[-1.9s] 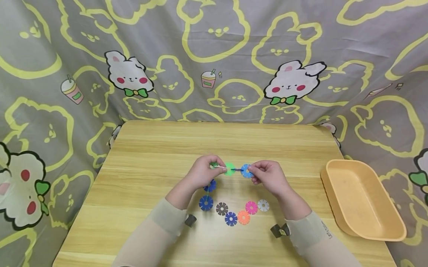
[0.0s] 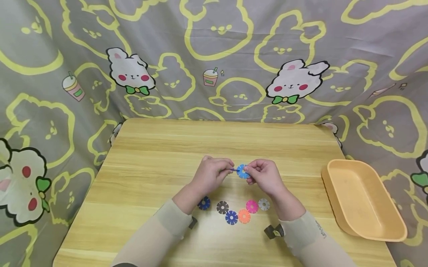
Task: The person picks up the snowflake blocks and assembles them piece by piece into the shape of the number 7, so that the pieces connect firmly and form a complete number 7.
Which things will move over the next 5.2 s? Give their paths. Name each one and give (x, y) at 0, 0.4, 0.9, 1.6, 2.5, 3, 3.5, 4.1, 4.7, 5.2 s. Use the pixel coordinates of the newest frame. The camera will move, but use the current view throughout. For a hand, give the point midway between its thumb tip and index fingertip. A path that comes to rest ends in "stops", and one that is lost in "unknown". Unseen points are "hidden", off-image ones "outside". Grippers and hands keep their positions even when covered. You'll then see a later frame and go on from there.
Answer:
green and blue snowflake block assembly: (211, 182) (212, 182) (209, 183) (206, 182) (197, 179) (195, 180) (197, 180) stops
light blue snowflake block: (243, 171) (240, 171) (241, 173) (238, 174) (227, 162) (225, 163) (227, 163) (229, 165) (232, 169) (232, 169)
brown snowflake block: (223, 207) (223, 207) (223, 207) (223, 207) (223, 207) (223, 207) (225, 208) (246, 168) stops
left hand: (235, 171) (234, 169) (235, 172) (240, 176) (221, 166) (219, 167) (221, 167) (224, 168) (226, 171) (227, 171)
right hand: (246, 170) (244, 170) (244, 172) (241, 172) (230, 188) (221, 209) (225, 212) (247, 171) (245, 170) (243, 171)

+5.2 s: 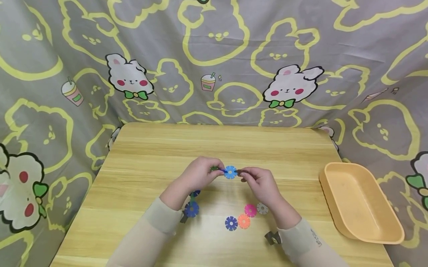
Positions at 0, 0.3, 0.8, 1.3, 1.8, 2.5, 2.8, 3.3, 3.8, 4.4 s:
green and blue snowflake block assembly: (198, 185) (197, 183) (200, 186) (198, 184) (197, 168) (187, 166) stops
light blue snowflake block: (230, 172) (229, 173) (231, 175) (232, 173) (229, 171) (222, 171) stops
brown snowflake block: (241, 173) (240, 173) (241, 174) (240, 173) (239, 172) (229, 167) stops
pink snowflake block: (251, 210) (251, 210) (251, 210) (251, 210) (251, 210) (251, 210) (251, 210) (251, 210) (251, 210) (244, 177)
left hand: (225, 174) (225, 175) (227, 176) (228, 173) (238, 173) (228, 169) stops
right hand: (241, 174) (241, 175) (241, 176) (242, 176) (239, 175) (251, 190) (254, 201) (252, 210) (254, 212) (246, 176)

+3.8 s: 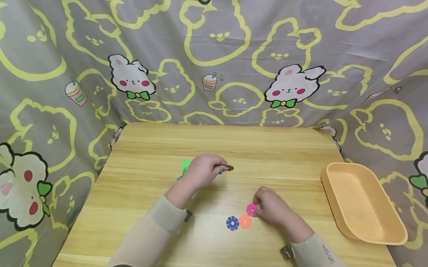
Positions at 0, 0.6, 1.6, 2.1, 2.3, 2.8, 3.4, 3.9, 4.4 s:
pink snowflake block: (252, 210) (245, 177) (241, 176) (241, 174) (239, 175) (233, 163) stops
orange snowflake block: (245, 221) (245, 221) (245, 221) (245, 221) (245, 221) (245, 221) (245, 221) (246, 219) (247, 193)
left hand: (227, 169) (229, 170) (234, 175) (236, 174) (235, 175) (225, 166) stops
right hand: (255, 212) (248, 175) (244, 173) (244, 173) (243, 172) (241, 209) (246, 221) (246, 223) (249, 195)

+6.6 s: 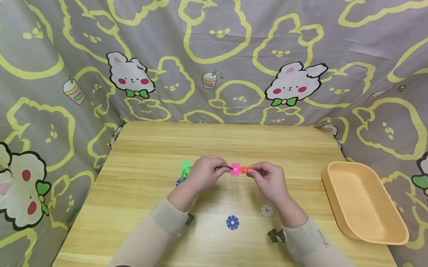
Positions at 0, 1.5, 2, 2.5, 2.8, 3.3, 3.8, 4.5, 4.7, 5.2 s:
brown snowflake block: (227, 168) (219, 160) (218, 161) (220, 162) (220, 163) (222, 167) hidden hidden hidden hidden
pink snowflake block: (235, 169) (227, 160) (227, 162) (227, 163) (228, 165) (230, 168) (230, 174) (228, 175) (229, 176) hidden
orange snowflake block: (246, 170) (235, 159) (235, 161) (237, 163) (237, 164) (238, 169) (236, 172) (235, 174) stops
dark blue snowflake block: (232, 222) (232, 221) (236, 205) (249, 175) (250, 170) (249, 171) (247, 173) (244, 175) stops
left hand: (230, 171) (223, 163) (223, 164) (224, 165) (224, 166) (226, 170) (233, 172) (233, 173) (234, 174) (239, 176)
right hand: (249, 171) (232, 224) (238, 207) (250, 174) (254, 168) (253, 167) (250, 171) (248, 172) stops

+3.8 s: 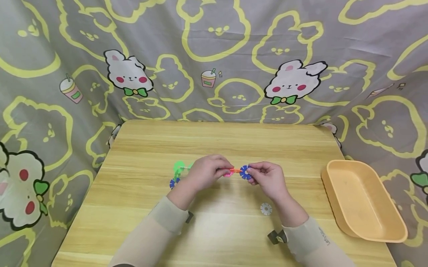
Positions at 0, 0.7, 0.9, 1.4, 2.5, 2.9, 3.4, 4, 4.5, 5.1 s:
orange snowflake block: (235, 171) (234, 173) (235, 172) (236, 175) (227, 165) (227, 165) (226, 166) (227, 168) stops
dark blue snowflake block: (246, 172) (243, 174) (243, 174) (242, 176) (235, 165) (234, 165) (234, 167) (236, 169) (236, 171) (236, 172)
white snowflake block: (266, 208) (266, 208) (266, 208) (266, 208) (266, 208) (265, 209) (258, 207) (250, 176) stops
right hand: (249, 169) (247, 171) (246, 171) (246, 172) (263, 212) (264, 213) (258, 208) (253, 178) (251, 175) (249, 175)

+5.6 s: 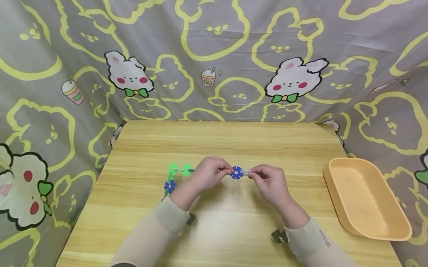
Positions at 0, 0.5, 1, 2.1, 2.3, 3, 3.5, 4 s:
green and blue snowflake block assembly: (174, 173) (179, 175) (179, 175) (180, 175) (179, 174) (179, 163) (203, 146) (234, 144)
light blue snowflake block: hidden hidden hidden hidden hidden hidden (221, 163) (241, 168)
brown snowflake block: hidden hidden hidden hidden hidden hidden (227, 168) (243, 177)
pink snowflake block: hidden hidden hidden hidden hidden hidden (234, 174) (245, 185)
orange snowflake block: (229, 171) (234, 168) (232, 165) (234, 170) (234, 171) (233, 177) (240, 181) (246, 194)
dark blue snowflake block: (237, 173) (242, 170) (240, 168) (241, 171) (242, 173) (240, 179) (246, 188) (247, 203)
white snowflake block: (247, 173) (254, 168) (254, 168) (252, 172) (251, 174) (250, 181) (253, 194) (249, 213)
left hand: (234, 174) (236, 171) (235, 168) (237, 172) (238, 173) (237, 178) (225, 161) (204, 150)
right hand: (248, 175) (256, 165) (256, 167) (254, 175) (253, 177) (251, 177) (250, 189) (250, 209)

